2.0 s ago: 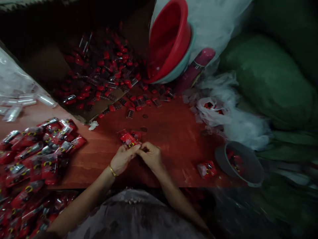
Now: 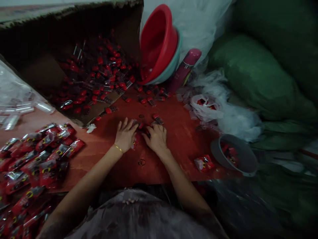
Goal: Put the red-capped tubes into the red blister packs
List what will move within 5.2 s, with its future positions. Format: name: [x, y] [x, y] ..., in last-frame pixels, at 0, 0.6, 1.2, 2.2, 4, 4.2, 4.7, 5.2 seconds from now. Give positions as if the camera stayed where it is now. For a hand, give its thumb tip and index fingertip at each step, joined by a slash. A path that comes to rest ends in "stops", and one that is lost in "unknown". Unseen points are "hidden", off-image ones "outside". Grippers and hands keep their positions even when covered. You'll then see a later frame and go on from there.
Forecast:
red blister pack: hidden hidden hidden hidden [140, 133] [142, 133] [142, 135] [147, 133]
red-capped tube: [139, 125] [143, 123] [146, 128] hidden [165, 150] stops
left hand: [136, 133]/[139, 125] [143, 126]/[145, 122] [146, 132]/[150, 126] [160, 162]/[163, 161] [134, 135]/[131, 138] [133, 135]/[129, 125] [144, 139]/[130, 119] [146, 137]/[143, 140]
right hand: [144, 133]/[146, 128] [148, 125]/[147, 123] [155, 129]/[154, 121] [157, 151]/[156, 144] [143, 136]/[143, 145] [145, 134]/[144, 142] [146, 136]/[144, 141] [151, 142]/[149, 143]

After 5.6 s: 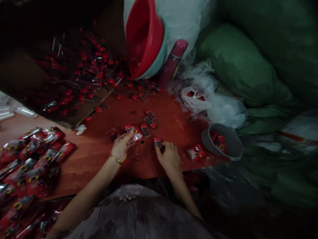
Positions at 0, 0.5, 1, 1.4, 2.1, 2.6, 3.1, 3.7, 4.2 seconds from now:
red blister pack: [134, 133] [137, 137] [137, 134] [130, 136] [111, 139] [56, 151] stops
red-capped tube: [158, 144] [148, 151] [145, 147] [142, 143] [115, 142] hidden hidden hidden hidden
left hand: [135, 131]/[133, 134] [139, 135]/[137, 139] [145, 144]/[142, 145] [141, 139]/[139, 141] [116, 148]/[116, 146] [126, 138]/[123, 128] [129, 133]/[131, 131] [130, 134]/[129, 142] [126, 129]/[126, 133]
right hand: [158, 145]/[162, 145] [150, 153]/[150, 152] [150, 147]/[149, 147] [142, 144]/[142, 145] [119, 148]/[123, 147] [143, 135]/[145, 128] [142, 135]/[141, 131] [135, 135]/[134, 142] [139, 136]/[142, 129]

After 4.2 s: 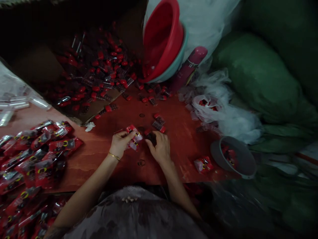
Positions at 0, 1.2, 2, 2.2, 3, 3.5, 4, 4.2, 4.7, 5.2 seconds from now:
red blister pack: [134, 133] [139, 137] [135, 134] [131, 134] [100, 152] [78, 165] stops
red-capped tube: [151, 137] [149, 150] [144, 147] [141, 146] hidden hidden hidden hidden hidden hidden
red-capped tube: [159, 127] [159, 127] [159, 127] [159, 127] [154, 131] [156, 135] [159, 142] [159, 142] [157, 141] [160, 142]
left hand: [136, 132]/[134, 135] [144, 139]/[143, 138] [146, 138]/[146, 141] [143, 136]/[143, 140] [73, 137]/[89, 132] [137, 140]/[139, 137] [141, 135]/[142, 135] [144, 138]/[141, 144] [137, 132]/[134, 134] [138, 133]/[133, 135]
right hand: [147, 139]/[151, 132] [154, 148]/[148, 150] [147, 146]/[143, 146] [145, 150]/[141, 146] [155, 134]/[151, 127] [150, 146]/[149, 141] [144, 137]/[142, 143] [146, 139]/[146, 147] [151, 143]/[155, 138] [156, 142]/[164, 143]

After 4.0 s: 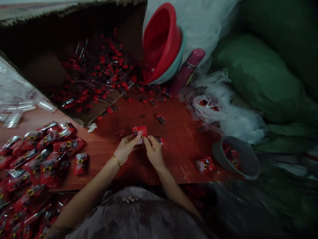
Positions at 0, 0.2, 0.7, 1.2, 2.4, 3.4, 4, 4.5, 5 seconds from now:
red-capped tube: [160, 142] [160, 142] [157, 142] [160, 143] [152, 152] [146, 145] [146, 144] [147, 144] [147, 149]
left hand: [141, 135]/[143, 135] [144, 138]/[141, 144] [137, 132]/[134, 135] [138, 133]/[134, 136] [140, 135]/[139, 136] [146, 140]/[146, 138] [142, 137]/[146, 140] [146, 140]/[149, 142] [149, 143]/[153, 143]
right hand: [145, 138]/[143, 143] [146, 139]/[146, 147] [152, 143]/[156, 138] [156, 143]/[165, 144] [155, 157]/[153, 158] [144, 149]/[143, 151] [145, 148]/[144, 152] [146, 150]/[142, 148] unknown

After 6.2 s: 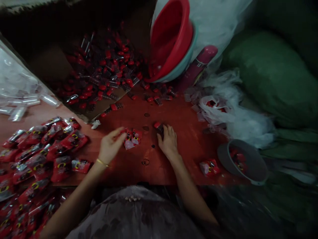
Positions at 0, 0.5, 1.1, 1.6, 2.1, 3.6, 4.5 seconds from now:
red-capped tube: [159, 128] [160, 130] [160, 130] [160, 130] [159, 128] [156, 144] [152, 146]
left hand: [120, 133]/[120, 127] [137, 139]/[139, 133] [143, 135]/[144, 128] [147, 137]/[147, 139] [144, 132]/[140, 135] [152, 141]/[149, 138] [153, 141]/[154, 141]
right hand: [159, 134]/[161, 126] [147, 143]/[145, 137] [147, 139]/[144, 137] [149, 139]/[146, 144] [152, 133]/[151, 134] [155, 146]/[152, 147] [150, 148]/[148, 149]

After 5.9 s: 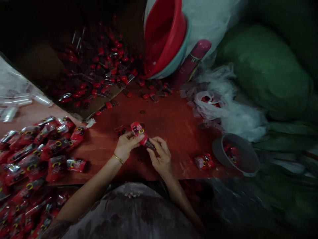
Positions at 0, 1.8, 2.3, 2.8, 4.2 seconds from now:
red-capped tube: hidden hidden [145, 110] [138, 122] [138, 122]
right hand: [150, 149]/[149, 138] [156, 81]/[163, 81] [146, 101]/[147, 97] [149, 90]/[153, 86] [153, 131]/[150, 126]

